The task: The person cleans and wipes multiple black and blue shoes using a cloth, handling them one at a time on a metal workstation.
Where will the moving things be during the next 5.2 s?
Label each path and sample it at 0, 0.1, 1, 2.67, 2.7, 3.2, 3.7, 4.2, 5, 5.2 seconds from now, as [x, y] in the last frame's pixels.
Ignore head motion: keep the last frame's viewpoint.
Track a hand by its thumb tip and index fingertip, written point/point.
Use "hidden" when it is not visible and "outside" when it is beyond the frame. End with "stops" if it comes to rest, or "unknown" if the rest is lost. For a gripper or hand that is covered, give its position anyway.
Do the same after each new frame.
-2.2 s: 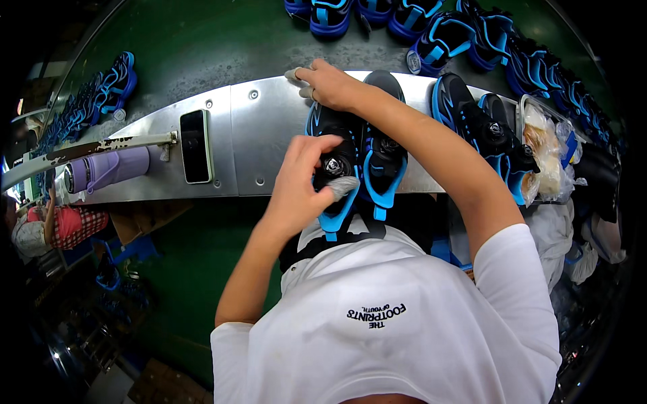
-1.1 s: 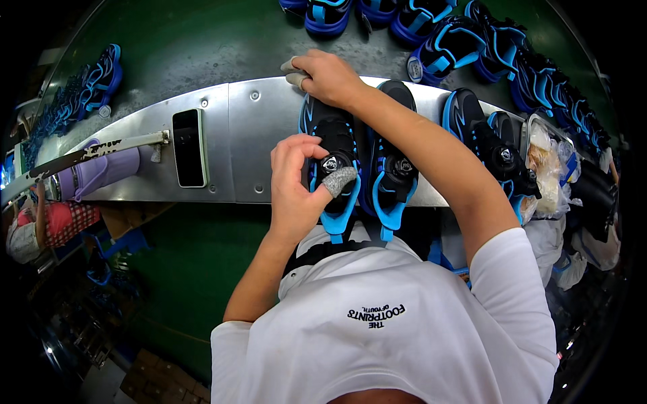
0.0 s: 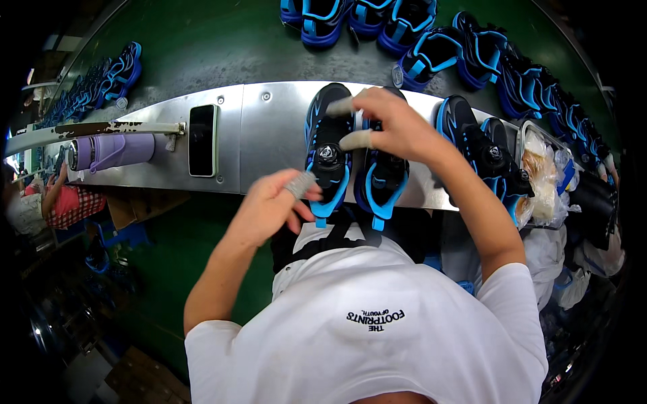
black and blue dial sneaker: [329, 151] [329, 151] [327, 153] [155, 39] [152, 38] stops
black and blue dial sneaker: [384, 160] [384, 160] [384, 160] [191, 30] [186, 29] [173, 30] stops
black and blue dial sneaker: [292, 12] [292, 12] [292, 12] [292, 12] [292, 12] outside [215, 15] [246, 63] [311, 159] [298, 157]
black and blue dial sneaker: [322, 22] [322, 22] [322, 22] [322, 22] [322, 22] outside [257, 6] [316, 46] [364, 131] [347, 128]
black and blue dial sneaker: [368, 16] [368, 16] [368, 16] [368, 16] [368, 16] outside [389, 11] stops
black and blue dial sneaker: [406, 25] [406, 25] [406, 25] [453, 4] [453, 3] outside stops
black and blue dial sneaker: [429, 57] [429, 57] [429, 57] [479, 43] [479, 39] [471, 37] stops
left hand: [303, 179]/[313, 188] [305, 161]/[303, 169] [306, 180]/[302, 169] [186, 41]/[171, 41] [182, 37]/[168, 38] [244, 15]/outside [245, 28]/[236, 11] [261, 100]/[264, 92] [292, 143]/[300, 121] [295, 156]/[311, 129]
right hand: [346, 151]/[337, 114] [343, 174]/[330, 119] [336, 170]/[318, 147] [464, 30]/[472, 21] [467, 31]/[474, 20] [347, 20]/[367, 9] [275, 46]/[270, 21] [304, 88]/[290, 84] [334, 118]/[325, 91] [341, 117]/[334, 91]

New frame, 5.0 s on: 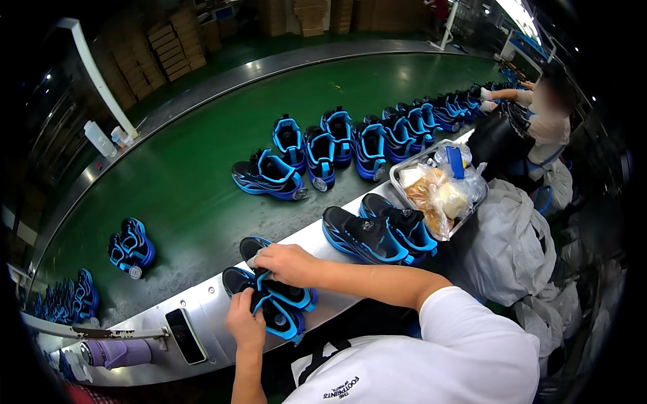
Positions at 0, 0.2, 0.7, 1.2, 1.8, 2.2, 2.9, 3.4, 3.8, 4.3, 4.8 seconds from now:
black and blue dial sneaker: [280, 275] [280, 276] [279, 271] [278, 271] [302, 266] [303, 261] [294, 275] stops
left hand: [256, 307]/[252, 290] [263, 315]/[261, 292] [283, 322]/[279, 302] [311, 303]/[282, 296] [304, 290]/[285, 285] [304, 282]/[286, 278] [276, 299]/[264, 284] [276, 307]/[276, 299] [274, 309]/[269, 292] [276, 319]/[273, 299] [274, 316]/[273, 296]
right hand: [272, 278]/[255, 264] [275, 274]/[261, 261] [303, 277]/[279, 271] [294, 283]/[273, 277] [317, 275]/[294, 273] [317, 269]/[292, 263] [303, 295]/[282, 277] [306, 282]/[291, 276] [306, 281]/[295, 273] [304, 276]/[292, 266] [303, 283]/[291, 269]

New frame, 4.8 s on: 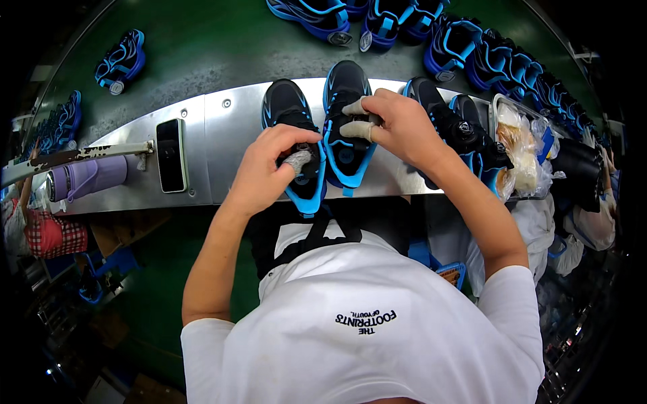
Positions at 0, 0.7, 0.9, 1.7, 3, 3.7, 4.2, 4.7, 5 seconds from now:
left hand: [296, 160]/[309, 134] [353, 177]/[360, 165] [354, 156]/[364, 146] [359, 157]/[367, 149] [352, 138]/[335, 129] [335, 146]/[345, 125] [279, 149]/[285, 123] [302, 157]/[305, 125] [304, 156]/[304, 124]
right hand: [354, 136]/[348, 112] [360, 129]/[346, 111] [353, 137]/[339, 115] [357, 139]/[339, 118] [340, 156]/[338, 104] [363, 152]/[349, 108] [349, 138]/[349, 120] [300, 91]/[294, 71] [284, 105]/[273, 83]

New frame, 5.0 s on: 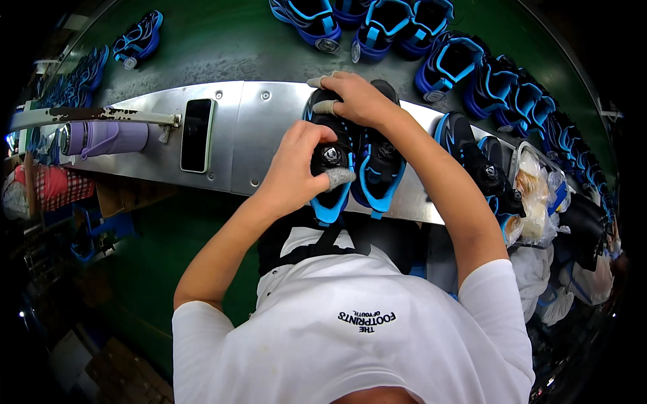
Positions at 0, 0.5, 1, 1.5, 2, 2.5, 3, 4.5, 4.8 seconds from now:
black and blue dial sneaker: [330, 155] [324, 155] [332, 148] [188, 46] [170, 45] stops
black and blue dial sneaker: [380, 151] [380, 151] [381, 145] [218, 23] [197, 20] stops
black and blue dial sneaker: [306, 21] [306, 21] [306, 21] [306, 21] [273, 20] [299, 152] [306, 164] [319, 152] [320, 151]
black and blue dial sneaker: [350, 11] [350, 11] [350, 11] [350, 11] outside [359, 142] [366, 153] [373, 157] [375, 156]
left hand: [331, 165]/[337, 133] [303, 158]/[299, 150] [374, 219]/[387, 189] [206, 23]/[201, 9] [285, 22]/[280, 14] [296, 225]/[293, 201] [307, 169]/[314, 141] [323, 145]/[333, 132] [326, 155]/[334, 144]
right hand: [318, 108]/[311, 84] [330, 148]/[316, 124] [364, 92]/[352, 82] [346, 38]/[340, 29] outside [371, 219]/[355, 198] [375, 139]/[368, 120] [381, 155]/[368, 132] [385, 166]/[377, 145]

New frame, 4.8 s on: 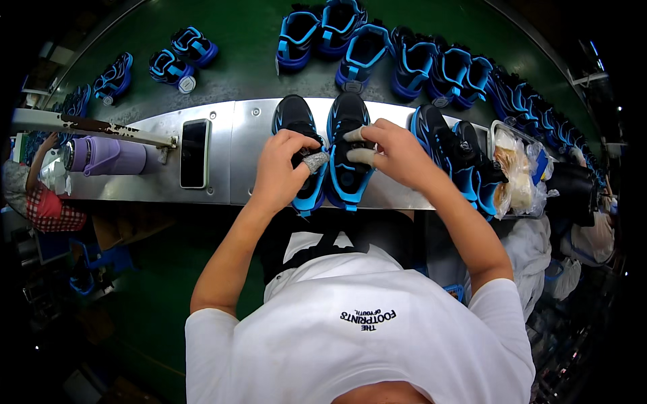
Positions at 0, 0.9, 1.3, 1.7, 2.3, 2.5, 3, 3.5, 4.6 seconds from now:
left hand: [306, 156]/[312, 146] [310, 172]/[324, 143] [309, 169]/[321, 138] [352, 196]/[360, 192] [353, 187]/[361, 182] [351, 187]/[360, 182] [351, 190]/[360, 186] [304, 164]/[303, 136] [306, 176]/[312, 144]
right hand: [359, 157]/[350, 140] [355, 161]/[351, 140] [361, 164]/[353, 148] [356, 171]/[344, 153] [358, 173]/[345, 154] [359, 169]/[346, 148] [355, 176]/[344, 158] [304, 115]/[304, 95] [274, 117]/[267, 102]

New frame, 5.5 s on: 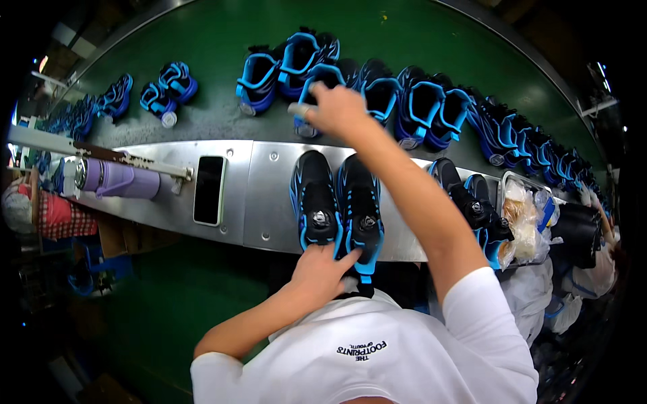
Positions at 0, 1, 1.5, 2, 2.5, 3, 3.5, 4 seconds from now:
black and blue dial sneaker: [317, 204] [162, 99] [162, 99] [167, 100] [197, 82] [190, 98] stops
black and blue dial sneaker: [304, 61] [262, 70] [317, 192] [327, 203] stops
black and blue dial sneaker: [323, 93] [298, 52] [357, 164] [370, 178] [373, 185] [370, 192] [375, 194] [377, 200]
left hand: [344, 281]/[358, 254] [258, 93]/[259, 78] [303, 236]/[315, 218] [177, 120]/[172, 126] [204, 107]/[196, 104] [316, 220]/[323, 178] [326, 227]/[332, 226] [331, 222]/[345, 211]
right hand: [293, 113]/[317, 101] [286, 94]/[282, 69] [376, 227]/[354, 211] [392, 248]/[363, 230] [384, 252]/[369, 233] [382, 196]/[366, 170] [386, 213]/[374, 190] [374, 205]/[365, 179]

